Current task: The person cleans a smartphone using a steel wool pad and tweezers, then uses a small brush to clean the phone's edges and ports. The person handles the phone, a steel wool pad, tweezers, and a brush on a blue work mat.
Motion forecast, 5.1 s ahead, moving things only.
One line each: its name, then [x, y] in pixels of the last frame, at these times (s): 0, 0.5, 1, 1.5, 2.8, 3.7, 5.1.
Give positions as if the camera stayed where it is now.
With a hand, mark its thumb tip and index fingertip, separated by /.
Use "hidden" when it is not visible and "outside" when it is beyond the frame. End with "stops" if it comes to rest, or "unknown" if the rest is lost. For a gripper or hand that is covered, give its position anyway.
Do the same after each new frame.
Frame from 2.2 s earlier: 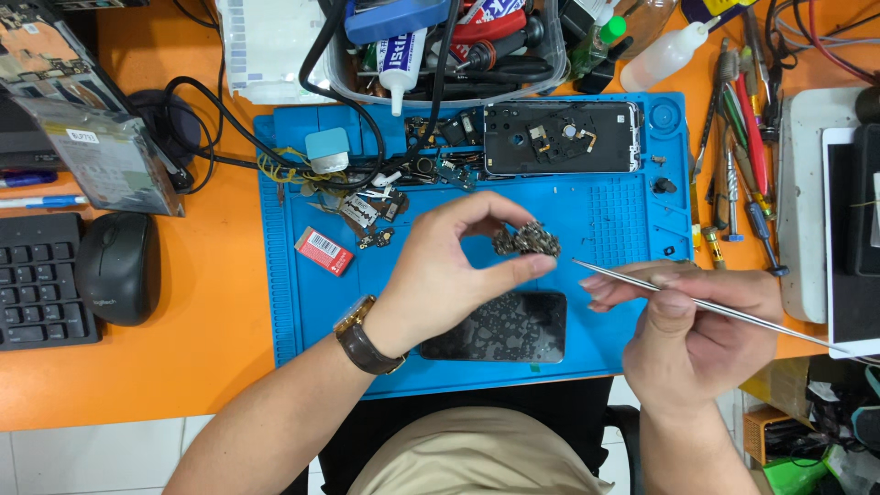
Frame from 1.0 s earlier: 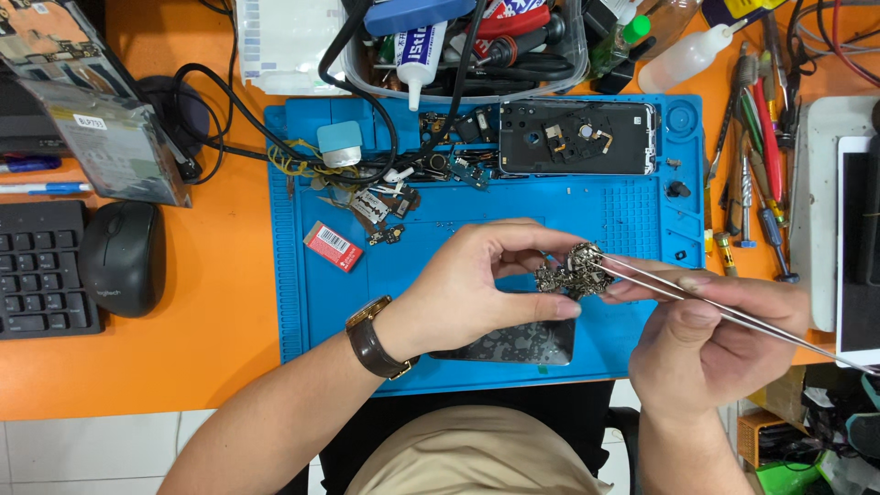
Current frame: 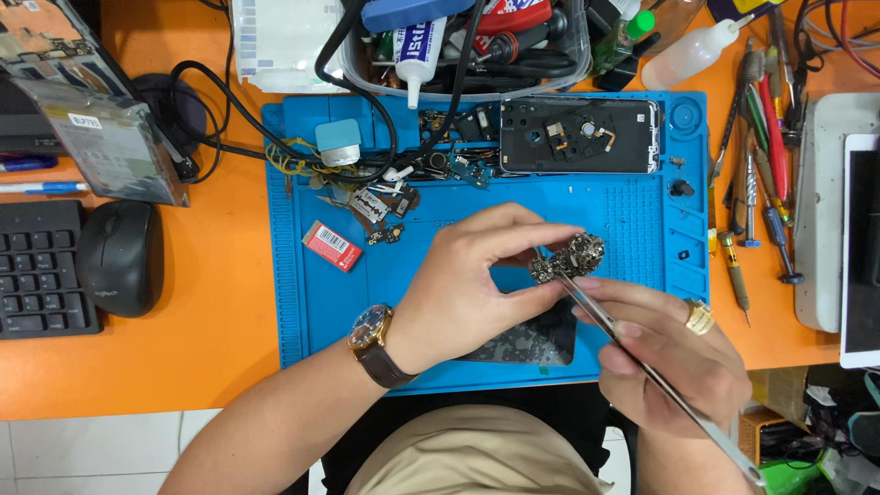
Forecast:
steel-wool-like clump of small metal screws: [571, 257] [573, 263] [573, 263] [571, 255] [498, 159] [537, 196] [796, 152]
long metal tweezers: [657, 378] [687, 359] [786, 380] [783, 353] [574, 228] [699, 299] hidden
left hand: [568, 285]/[581, 235] [571, 290]/[584, 240] [578, 296]/[583, 242] [575, 286]/[577, 229] [507, 195]/[482, 133] [546, 229]/[539, 171] [555, 239]/[575, 184]
right hand: [612, 356]/[624, 331] [641, 343]/[639, 321] [850, 407]/[705, 397] [823, 368]/[791, 335] [528, 221]/[530, 218] [665, 276]/[662, 257] [784, 158]/[791, 125]

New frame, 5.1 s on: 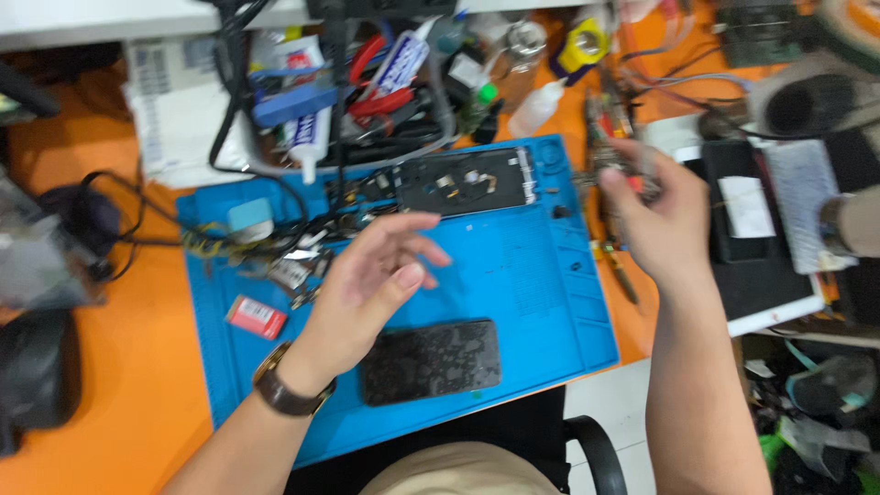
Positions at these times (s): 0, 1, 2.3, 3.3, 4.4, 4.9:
steel-wool-like clump of small metal screws: [615, 168] [559, 184] stops
smartphone with smudged screen and exposed silver back: [430, 362] [430, 362] [478, 368] [439, 414] [415, 350] [416, 349]
olive and yellow precision screwdriver: [619, 272] [619, 272] [639, 329] outside [557, 270] [566, 273]
left hand: [421, 270]/[439, 222] [410, 246]/[419, 259] [476, 380]/[479, 355] [443, 455]/[447, 452] [416, 360]/[402, 345] [424, 361]/[405, 344]
right hand: [607, 174]/[608, 148] [676, 224]/[665, 210] [619, 335]/[605, 334] [510, 486]/[508, 446] [546, 263]/[542, 261] [562, 266]/[556, 262]

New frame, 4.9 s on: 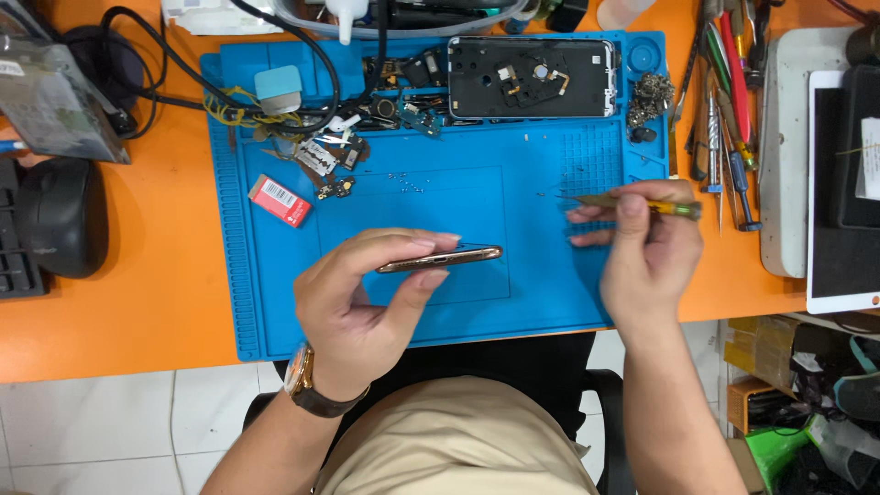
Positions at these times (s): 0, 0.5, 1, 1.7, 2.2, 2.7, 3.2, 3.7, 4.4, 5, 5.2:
smartphone with smudged screen and exposed silver back: [440, 257] [498, 283] [489, 295] [490, 295] [488, 296] [489, 297] [489, 299] [493, 299] [497, 300] stops
olive and yellow precision screwdriver: [635, 205] [716, 331] [676, 330] [668, 337] [664, 340] [663, 341] [661, 341] [665, 340] [667, 341] [660, 353] [664, 350]
left hand: [446, 272]/[428, 248] [503, 299]/[496, 276] [503, 309]/[498, 287] [503, 309]/[498, 287] [500, 308]/[497, 286] [505, 311]/[497, 289] [505, 313]/[497, 291] [507, 313]/[502, 292] stops
right hand: [632, 196]/[624, 194] [739, 339]/[684, 308] [677, 332]/[639, 300] [665, 339]/[633, 303] [652, 339]/[626, 300] [647, 335]/[618, 299] [646, 342]/[619, 301] [647, 332]/[623, 298] [638, 334]/[623, 300] [619, 343]/[607, 313] [623, 336]/[607, 309]

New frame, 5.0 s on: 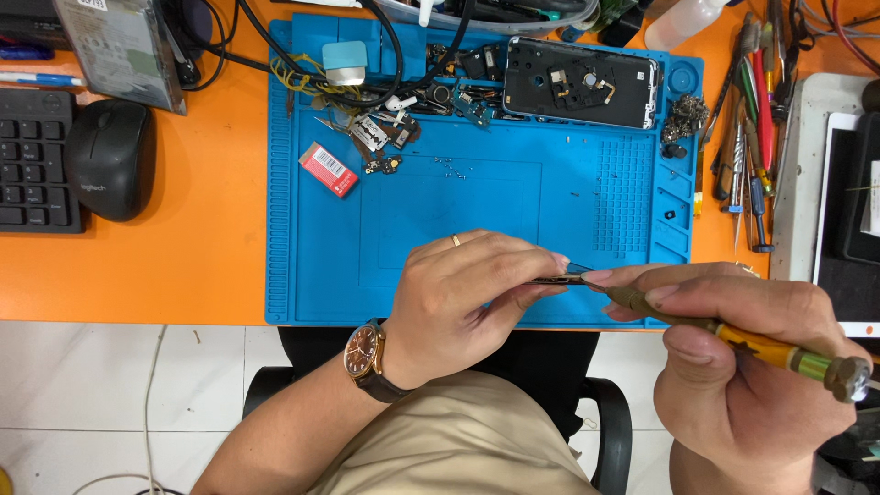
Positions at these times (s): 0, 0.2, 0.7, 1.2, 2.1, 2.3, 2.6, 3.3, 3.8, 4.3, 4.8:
smartphone with smudged screen and exposed silver back: [550, 279] [552, 280] [551, 282] [551, 283] [553, 281] [541, 273] [522, 264] [517, 263] [514, 258] stops
olive and yellow precision screwdriver: [718, 327] [721, 325] [726, 322] [726, 322] [625, 294] [632, 287] [597, 266] [566, 264] [584, 256] [596, 249] [600, 247]
left hand: [561, 287]/[560, 271] [562, 290]/[563, 272] [558, 292]/[559, 273] [558, 292]/[559, 272] [554, 295]/[555, 271] [545, 286]/[545, 265] [526, 276]/[527, 253] [522, 279]/[523, 253] [520, 275]/[519, 249] stops
right hand: [679, 317]/[659, 295] [683, 310]/[659, 291] [685, 313]/[669, 288] [686, 315]/[675, 287] [624, 323]/[618, 285] [599, 337]/[623, 265] [592, 301]/[668, 279] [575, 302]/[608, 263] [574, 291]/[630, 264] [577, 282]/[607, 242] [586, 288]/[624, 245]

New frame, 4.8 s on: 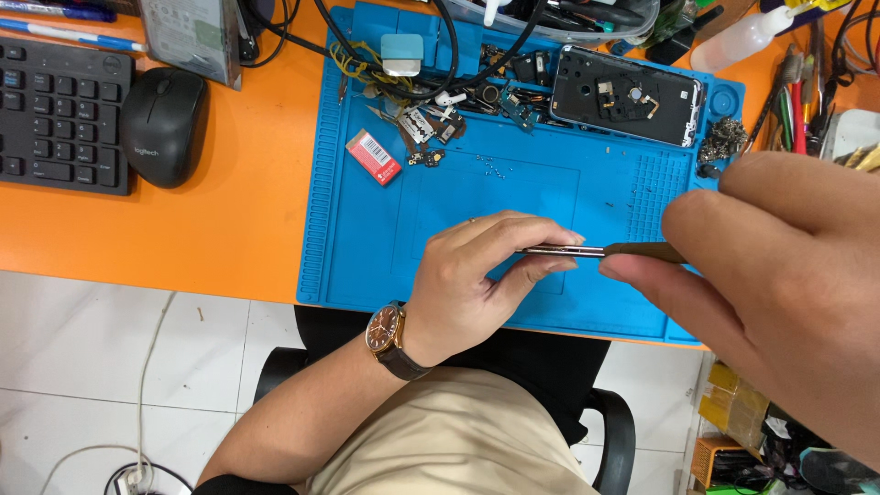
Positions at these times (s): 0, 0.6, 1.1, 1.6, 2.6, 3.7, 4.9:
smartphone with smudged screen and exposed silver back: [562, 250] [563, 254] [562, 253] [560, 253] [562, 253] [551, 189] [556, 185]
olive and yellow precision screwdriver: [649, 252] [644, 253] [639, 251] [636, 252] [639, 252] [780, 207] [796, 252]
left hand: [569, 265]/[570, 242] [568, 268]/[570, 242] [568, 267]/[570, 242] [567, 265]/[569, 242] [565, 267]/[571, 241] [569, 168]/[563, 140] [572, 143]/[569, 125]
right hand: [631, 290]/[673, 251] [624, 283]/[653, 241] [615, 284]/[653, 242] [613, 284]/[675, 263] [617, 270]/[671, 256] [741, 229]/[777, 181] [804, 259]/[820, 237]

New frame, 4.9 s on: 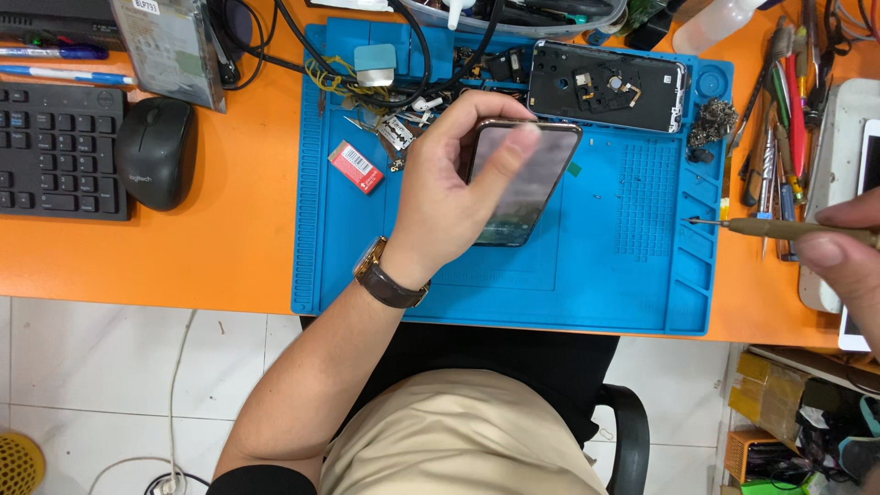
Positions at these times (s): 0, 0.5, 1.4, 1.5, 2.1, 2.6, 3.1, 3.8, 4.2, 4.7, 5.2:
smartphone with smudged screen and exposed silver back: [521, 180] [515, 174] [528, 189] [527, 189] [526, 189] [528, 190] [527, 190] [536, 194] [533, 205] [525, 215] [524, 217]
olive and yellow precision screwdriver: [797, 231] [783, 246] [689, 205] [683, 209] [693, 212] [656, 225] [693, 215] [770, 211] [724, 180] [703, 193] [692, 194]
left hand: [529, 138]/[531, 120] [471, 115]/[519, 103] [535, 176]/[522, 150] [535, 177]/[522, 152] [533, 177]/[520, 154] [532, 178]/[519, 154] [534, 179]/[521, 155] [547, 186]/[539, 164] [553, 205]/[552, 183] [564, 226]/[560, 200] [561, 228]/[558, 202]
right hand: [805, 239]/[823, 214] [750, 237]/[765, 227] [668, 196]/[674, 194] [661, 199]/[670, 194] [677, 202]/[685, 201] [640, 216]/[644, 215] [677, 200]/[682, 208] [754, 198]/[763, 194] [685, 172]/[700, 158] [651, 181]/[688, 164] [639, 189]/[669, 173]

